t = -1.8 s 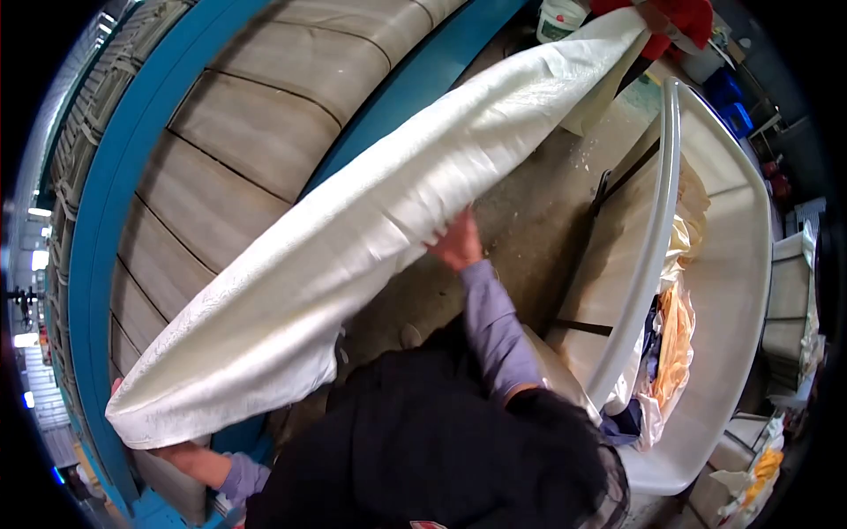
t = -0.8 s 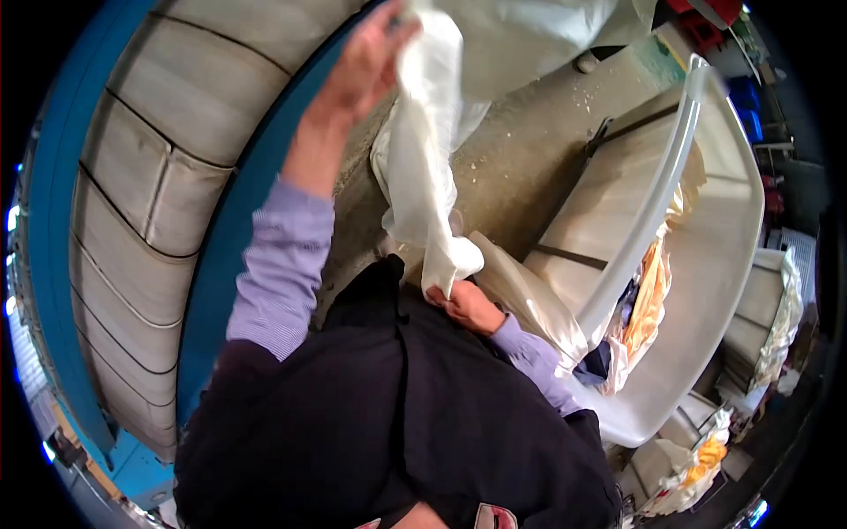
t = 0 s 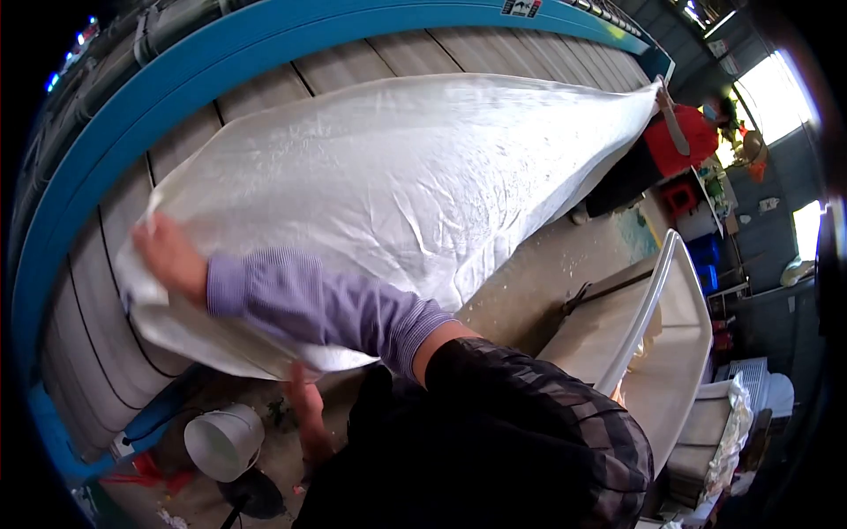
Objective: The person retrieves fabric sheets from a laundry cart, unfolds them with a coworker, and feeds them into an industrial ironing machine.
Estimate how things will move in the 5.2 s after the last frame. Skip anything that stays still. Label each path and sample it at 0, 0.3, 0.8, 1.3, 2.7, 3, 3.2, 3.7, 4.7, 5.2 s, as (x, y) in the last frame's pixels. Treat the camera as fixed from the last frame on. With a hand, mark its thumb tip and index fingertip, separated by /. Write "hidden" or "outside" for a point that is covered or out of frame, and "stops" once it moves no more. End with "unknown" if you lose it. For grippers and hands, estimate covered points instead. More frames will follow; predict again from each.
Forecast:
white satin sheet: (390, 192) (350, 215) (360, 193) (368, 176) (300, 223) (293, 208) (286, 208) (381, 166) stops
cream satin sheet: (643, 340) (643, 340) (643, 340) (643, 340) (643, 340) (643, 340) (643, 340) (643, 340) (670, 190) (544, 232)
left hand: (294, 365)/(286, 351) (265, 338)/(271, 325) unknown
right hand: (140, 231)/(150, 239) (228, 278)/(225, 208) unknown

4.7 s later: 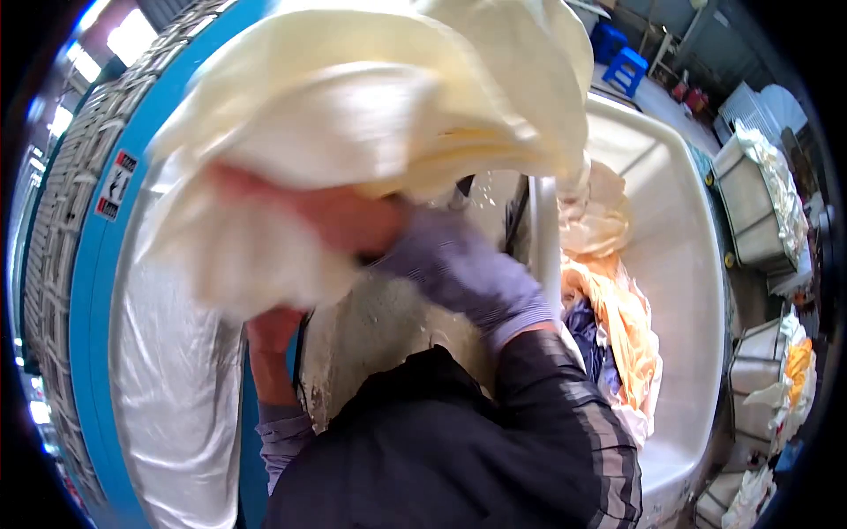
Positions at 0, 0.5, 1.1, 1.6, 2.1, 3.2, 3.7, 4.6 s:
cream satin sheet: (371, 132) (320, 300) (366, 310) (344, 302) (353, 304) (296, 401) (238, 443) (207, 454)
left hand: (274, 301)/(288, 284) (274, 398)/(284, 393) (334, 359)/(335, 347) (244, 402)/(228, 363) (330, 397)/(314, 382) (302, 428)/(297, 415) outside (288, 461)/(285, 456)
right hand: (263, 181)/(246, 162) (392, 371)/(388, 370) (323, 421)/(316, 408) (429, 315)/(431, 307) (363, 274)/(337, 261) (590, 339)/(652, 302) outside (166, 473)/(147, 447)

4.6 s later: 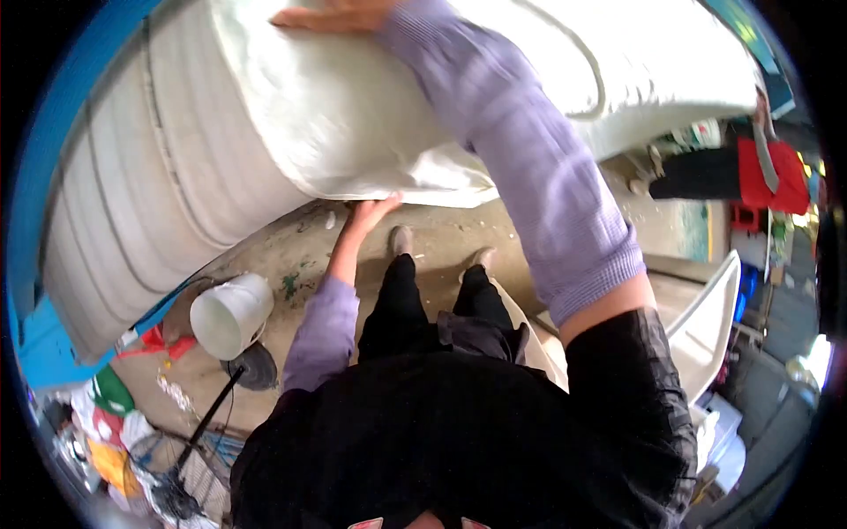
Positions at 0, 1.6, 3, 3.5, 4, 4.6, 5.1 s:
cream satin sheet: (463, 99) (349, 98) (780, 230) (780, 230) hidden hidden hidden
peach-orange satin sheet: hidden hidden (716, 273) (635, 227) (727, 264) (659, 219) (741, 202)
left hand: (393, 196)/(377, 184) (155, 326)/(151, 321) (706, 271)/(710, 256) (671, 183)/(656, 181) (741, 281)/(737, 268) (777, 285)/(768, 281) (759, 120)/(737, 86)
right hand: (287, 16)/outside (434, 249)/(433, 217) (782, 232)/(777, 223) (651, 321)/(663, 330) (785, 285)/(782, 271) (678, 346)/(696, 344) unknown

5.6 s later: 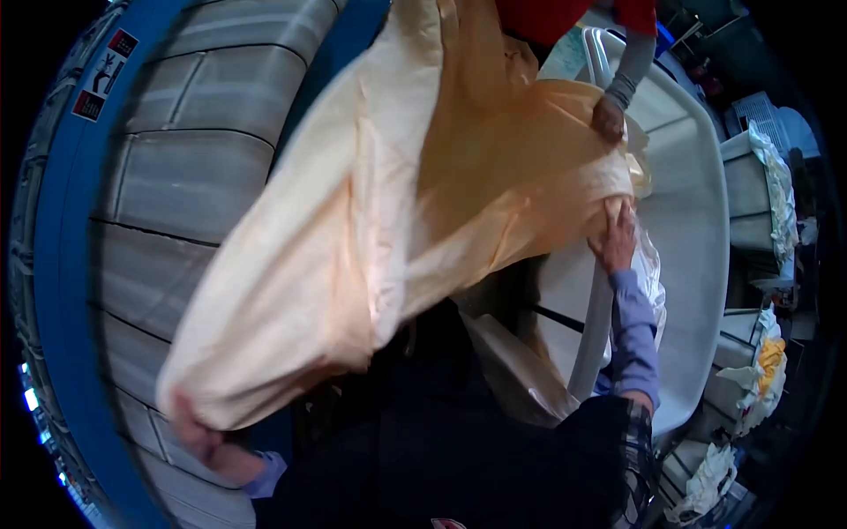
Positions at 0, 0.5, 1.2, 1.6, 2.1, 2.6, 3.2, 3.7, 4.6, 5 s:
peach-orange satin sheet: (397, 205) (341, 238) (461, 273) (415, 320) (336, 449) (374, 501) outside outside outside outside
left hand: (176, 391)/(189, 368) (155, 442)/(162, 385) (337, 317)/(319, 307) (244, 432)/(238, 393) outside outside outside outside outside outside
right hand: (598, 236)/(608, 203) (367, 156)/(369, 139) (381, 442)/(379, 423) (457, 401)/(453, 390) (382, 492)/(372, 483) (365, 526)/(363, 527) outside outside outside outside

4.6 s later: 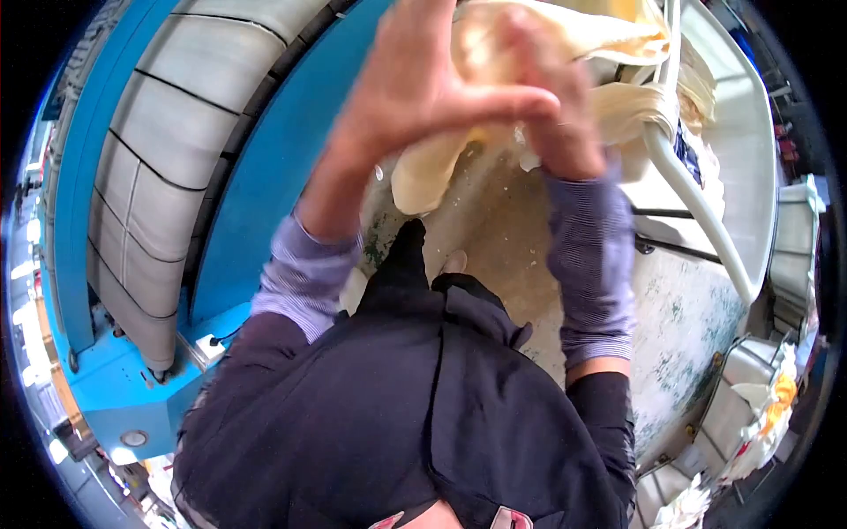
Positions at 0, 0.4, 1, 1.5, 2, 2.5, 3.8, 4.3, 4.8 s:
peach-orange satin sheet: (490, 66) (413, 133) (304, 107) (266, 30) (231, 44) (245, 62) (296, 78) (312, 59) (302, 35)
left hand: (530, 80)/outside (306, 181)/(332, 168) (289, 265)/(296, 240) (239, 174)/(258, 152) (233, 185)/(249, 161) (316, 122)/(319, 113) (298, 145)/(295, 145) (294, 164)/(288, 160) (273, 172)/(274, 170)
right hand: (517, 53)/(493, 43) (540, 74)/(514, 61) (184, 326)/(158, 312) (138, 160)/(145, 143) (144, 186)/(139, 150) (149, 191)/(151, 148) (300, 228)/(297, 217) (434, 93)/(430, 95) (444, 34)/(441, 40)

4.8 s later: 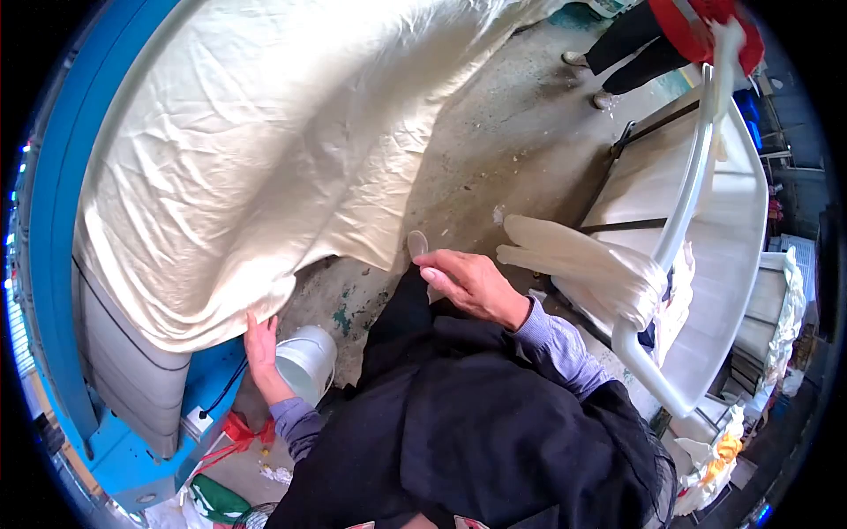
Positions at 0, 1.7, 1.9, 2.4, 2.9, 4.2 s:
peach-orange satin sheet: (265, 145) outside outside outside hidden hidden
cream satin sheet: (723, 86) (671, 1) (625, 30) (673, 43) (694, 23) (700, 23)
left hand: (249, 319)/(249, 304) outside/(473, 1) (480, 41)/(483, 54) (576, 52)/(558, 55) outside (537, 20)/(528, 16)
right hand: (432, 276)/(427, 263) (660, 20)/outside (641, 139)/(629, 138) (609, 93)/(607, 100) (642, 92)/(628, 81) (728, 29)/(739, 33)

